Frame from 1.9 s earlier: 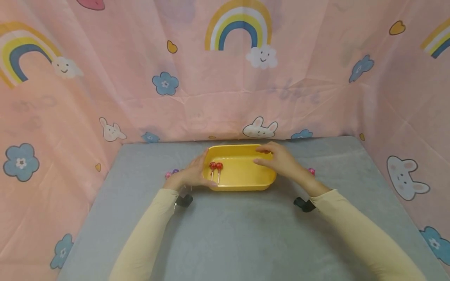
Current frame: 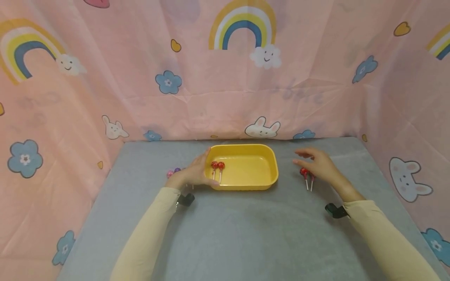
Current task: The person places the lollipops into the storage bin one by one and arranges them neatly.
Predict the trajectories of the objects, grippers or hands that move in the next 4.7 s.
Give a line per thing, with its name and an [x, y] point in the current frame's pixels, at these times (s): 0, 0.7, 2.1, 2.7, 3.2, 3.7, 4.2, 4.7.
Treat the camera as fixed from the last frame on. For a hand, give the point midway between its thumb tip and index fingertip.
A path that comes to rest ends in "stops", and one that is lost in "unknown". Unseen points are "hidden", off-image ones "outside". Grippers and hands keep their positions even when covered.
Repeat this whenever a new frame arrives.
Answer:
red lollipop: [304, 175] [304, 175] [305, 174] [305, 174] [305, 174] [304, 173] [302, 170] [301, 165]
right hand: [299, 156] [307, 162] [307, 170] [307, 170] [307, 170] [307, 170] [304, 167] [303, 162]

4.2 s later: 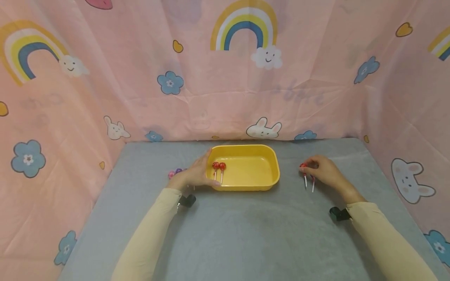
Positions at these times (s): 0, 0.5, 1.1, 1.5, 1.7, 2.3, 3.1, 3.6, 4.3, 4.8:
red lollipop: [304, 171] [302, 165] [295, 161] [290, 159] [287, 157] [276, 156] [266, 155] [260, 157] [248, 157] [241, 158]
right hand: [306, 167] [305, 163] [297, 157] [293, 155] [289, 155] [278, 154] [269, 154] [263, 154] [252, 154] [245, 156]

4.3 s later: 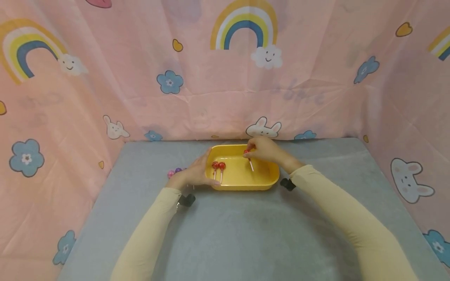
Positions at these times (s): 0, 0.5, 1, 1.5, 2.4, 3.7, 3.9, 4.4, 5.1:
red lollipop: [248, 157] [241, 158] [235, 159] [230, 161] [227, 167] stops
right hand: [251, 154] [244, 156] [240, 156] [235, 159] [232, 163] stops

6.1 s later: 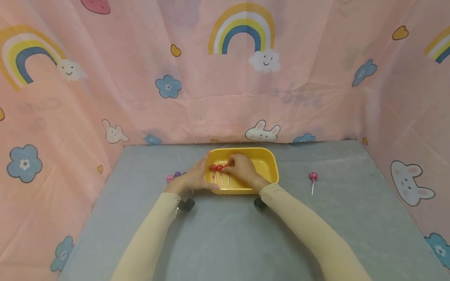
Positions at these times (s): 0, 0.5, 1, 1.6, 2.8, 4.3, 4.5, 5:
right hand: [232, 168] [232, 168] [232, 167] [239, 162] [270, 153] [312, 162] [315, 164] [320, 169]

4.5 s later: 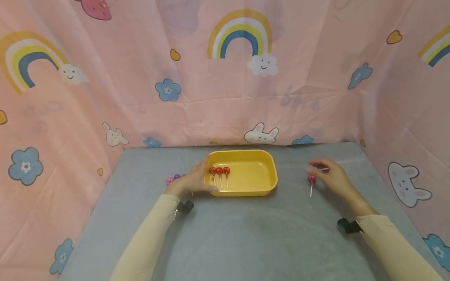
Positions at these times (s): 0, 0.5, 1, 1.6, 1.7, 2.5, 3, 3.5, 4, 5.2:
pink lollipop: [311, 182] [311, 182] [311, 181] [311, 181] [312, 182] [311, 182] [310, 179] [303, 173] [297, 168] [284, 161]
right hand: [313, 165] [318, 170] [318, 176] [316, 177] [316, 177] [316, 177] [315, 174] [307, 169] [302, 163] [288, 157]

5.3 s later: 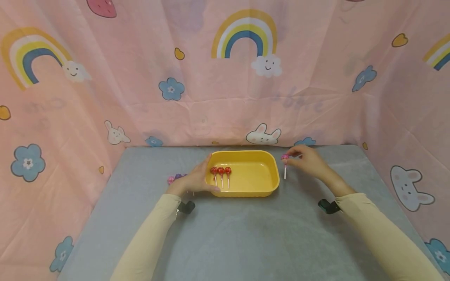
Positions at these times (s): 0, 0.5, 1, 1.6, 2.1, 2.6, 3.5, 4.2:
pink lollipop: [285, 162] [282, 162] [279, 161] [273, 161] [268, 161] [263, 162] [251, 165] [244, 165]
right hand: [289, 158] [287, 158] [283, 158] [278, 157] [272, 158] [267, 158] [255, 161] [249, 162]

